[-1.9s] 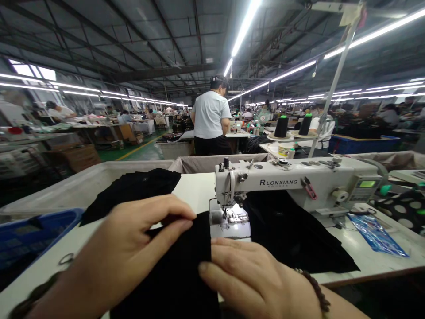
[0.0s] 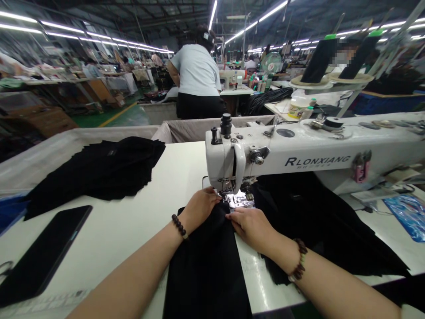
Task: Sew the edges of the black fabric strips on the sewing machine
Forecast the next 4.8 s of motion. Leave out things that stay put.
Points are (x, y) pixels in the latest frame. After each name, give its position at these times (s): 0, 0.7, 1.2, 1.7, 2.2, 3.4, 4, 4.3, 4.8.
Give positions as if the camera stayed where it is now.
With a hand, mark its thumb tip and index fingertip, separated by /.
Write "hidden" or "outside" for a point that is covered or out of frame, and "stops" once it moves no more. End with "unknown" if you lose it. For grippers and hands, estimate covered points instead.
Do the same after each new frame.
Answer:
black fabric piece: (207, 264) (197, 311) outside outside outside (199, 247) (198, 199) (197, 188) (196, 178)
left hand: (218, 200)/(223, 201) outside outside outside outside (235, 299)/(236, 305) (225, 238)/(225, 240) (219, 224)/(222, 224) (216, 210)/(221, 207)
right hand: (231, 220)/(228, 223) outside outside outside outside (249, 306)/outside (229, 234)/(237, 244) (228, 222)/(235, 229) (231, 217)/(228, 214)

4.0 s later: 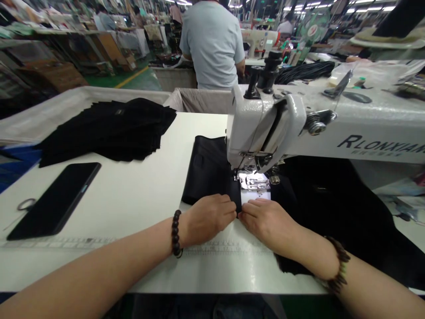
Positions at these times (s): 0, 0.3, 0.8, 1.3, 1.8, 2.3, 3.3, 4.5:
black fabric piece: (211, 172) (210, 161) (209, 150) (206, 146) (204, 143) (208, 120) stops
black fabric piece: (339, 217) (339, 217) (339, 217) (339, 217) (339, 217) (339, 217) (339, 217) (323, 219)
left hand: (233, 217)/(232, 219) (228, 203)/(231, 203) (226, 188)/(230, 186) (223, 175)/(232, 178) (213, 174)/(229, 177) (209, 163)/(223, 163) (284, 240)/(291, 237) (273, 216)/(291, 223)
right hand: (239, 214)/(246, 226) (240, 202)/(244, 210) (241, 198)/(237, 194) (242, 198)/(236, 197) (242, 199)/(236, 196) (295, 218)/(291, 210) (367, 237)/(345, 219) (305, 251)/(301, 234)

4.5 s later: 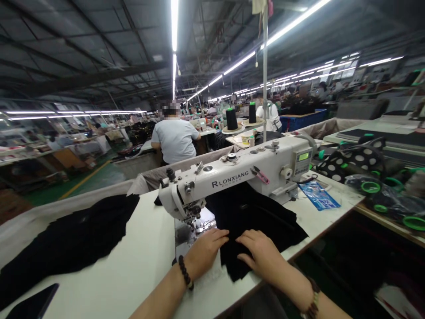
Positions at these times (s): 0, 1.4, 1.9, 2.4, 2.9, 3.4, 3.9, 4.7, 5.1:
black fabric piece: (252, 226) (272, 290) (204, 298) outside outside outside outside (185, 309) (185, 311)
right hand: (241, 255)/(235, 244) outside/(330, 310) (206, 276)/(217, 280) (153, 286)/(165, 293) (146, 291)/(168, 283) (149, 288)/(166, 283) unknown

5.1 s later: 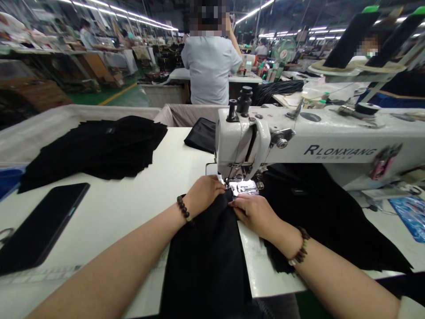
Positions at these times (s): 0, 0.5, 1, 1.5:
black fabric piece: (207, 261) (208, 258) (210, 249) (212, 272)
left hand: (225, 189)/(226, 190) (224, 189)/(226, 190) outside/(229, 313) outside
right hand: (234, 208)/(231, 210) (233, 204)/(231, 208) outside outside

